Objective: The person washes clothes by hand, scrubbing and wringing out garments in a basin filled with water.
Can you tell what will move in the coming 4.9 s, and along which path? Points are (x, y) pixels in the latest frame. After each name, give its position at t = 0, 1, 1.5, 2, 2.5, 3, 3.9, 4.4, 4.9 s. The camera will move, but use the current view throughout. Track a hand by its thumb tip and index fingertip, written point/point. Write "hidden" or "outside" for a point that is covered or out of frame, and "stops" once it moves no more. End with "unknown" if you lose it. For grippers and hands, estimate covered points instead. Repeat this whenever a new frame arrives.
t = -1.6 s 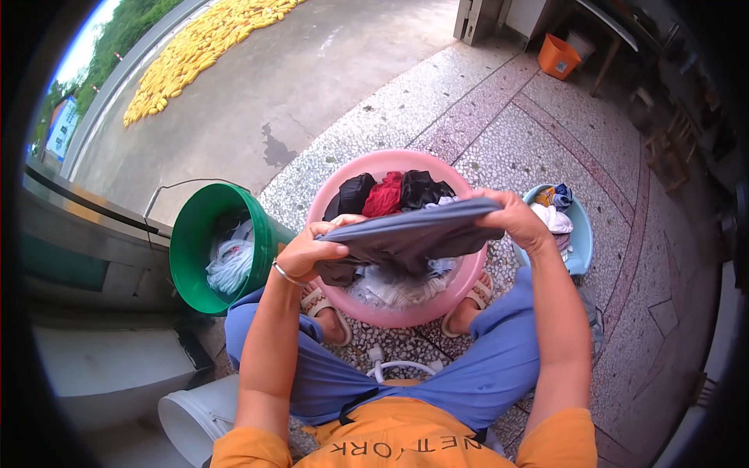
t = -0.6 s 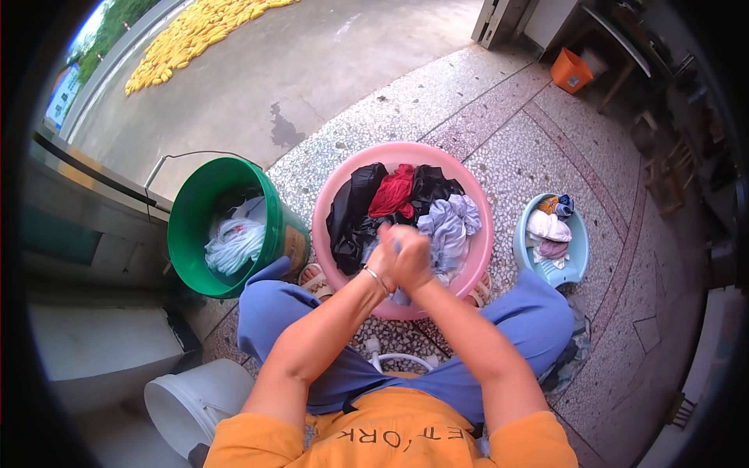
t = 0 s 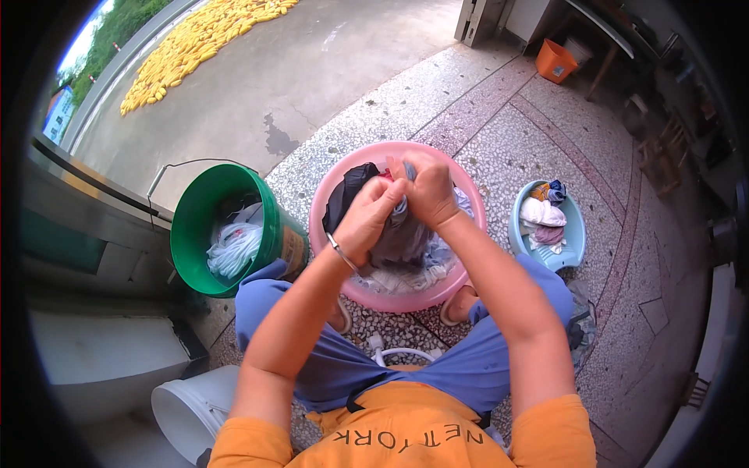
gray-blue garment: (401, 228) (402, 199) (396, 266) (387, 247) (411, 256) (394, 277) (400, 255) (403, 282) (399, 227)
left hand: (399, 187)/(406, 192) (391, 175)/(388, 176) (380, 275)/(371, 260) (372, 235)/(380, 242) (409, 243)/(414, 249) (391, 269)/(383, 261) (385, 243)/(387, 247) (393, 279)/(387, 276) (402, 238)/(400, 227)
right hand: (391, 160)/(409, 172) (436, 234)/(434, 234) (399, 268)/(400, 253) (366, 254)/(362, 246) (415, 226)/(418, 237) (404, 261)/(410, 257) (407, 227)/(412, 233) (409, 266)/(413, 261) (410, 230)/(394, 216)

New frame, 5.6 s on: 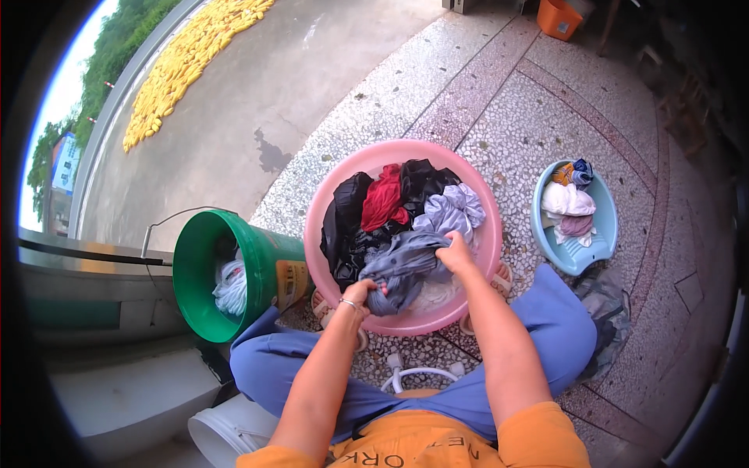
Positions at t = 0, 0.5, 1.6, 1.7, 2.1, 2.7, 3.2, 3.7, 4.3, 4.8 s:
gray-blue garment: (404, 269) (400, 280) (398, 274) (395, 284) (386, 271) (391, 281) (410, 273) (412, 286) (395, 248) (403, 264)
left hand: (377, 283)/(382, 280) (385, 285)/(384, 275) (385, 268)/(392, 267) (385, 277)/(386, 276) (370, 263)/(382, 266) (387, 264)/(401, 265) (405, 293)/(393, 268) (396, 289)/(397, 288) (392, 265)/(399, 246) (391, 274)/(387, 264)
right hand: (436, 250)/(438, 238) (420, 271)/(428, 255) (412, 254)/(422, 240) (401, 280)/(399, 260) (380, 287)/(376, 279) (399, 241)/(404, 253) (404, 288)/(409, 259) (418, 271)/(419, 265) (399, 258)/(400, 244) (422, 264)/(415, 246)

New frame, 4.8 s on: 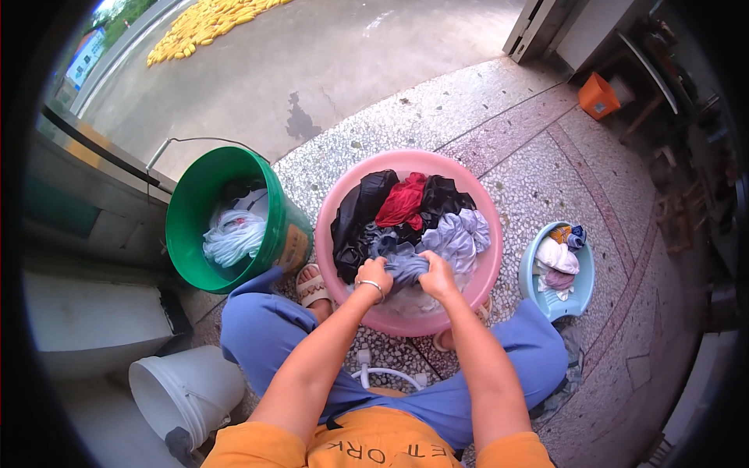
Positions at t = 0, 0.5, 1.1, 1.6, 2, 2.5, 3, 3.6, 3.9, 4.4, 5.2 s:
gray-blue garment: (404, 267) (405, 290) (409, 280) (408, 278) (396, 303) (424, 267) (436, 283) (427, 272) (434, 278) (443, 271) (432, 283)
left hand: (389, 273)/(386, 262) (402, 310)/(398, 278) (391, 301)/(394, 294) (392, 247)/(419, 256) (382, 255)/(414, 262) (410, 260)/(433, 264) (425, 275)/(443, 283) (441, 290)/(412, 264) (421, 269)/(446, 273) (412, 256)/(447, 256) (433, 282)/(420, 271)
right hand: (423, 271)/(422, 253) (417, 294)/(415, 276) (428, 288)/(423, 269) (413, 314)/(390, 298) (408, 375)/(398, 378) (452, 234)/(451, 217) (454, 238)/(439, 240) (418, 249)/(426, 231) (448, 226)/(447, 216) (491, 236)/(470, 217) (425, 249)/(428, 243)

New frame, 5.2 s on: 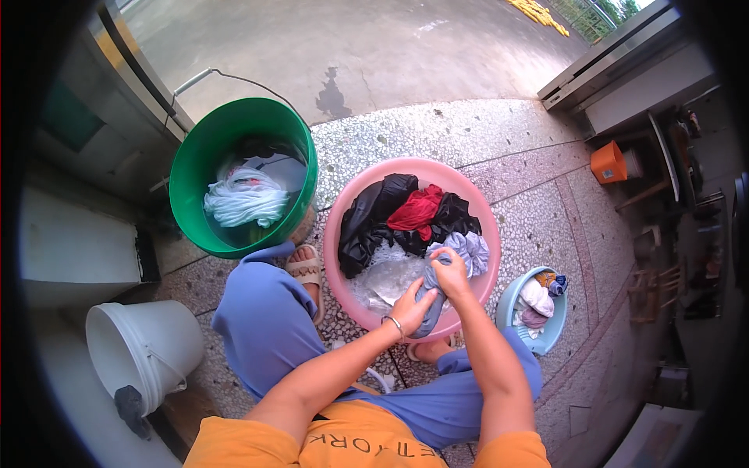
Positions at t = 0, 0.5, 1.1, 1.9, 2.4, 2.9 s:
gray-blue garment: (431, 295) (435, 304) (444, 294) (440, 298) (410, 300) (430, 253)
left hand: (433, 295)/(420, 281) (428, 283)/(439, 288) (414, 276)/(431, 260) (441, 350)/(455, 348) (419, 350)/(427, 349) (433, 268)/(456, 218)
right hand: (432, 262)/(436, 257) (453, 283)/(467, 268) (466, 311)/(482, 307) (422, 252)/(424, 267) (404, 253)/(402, 261) (442, 236)/(413, 242)

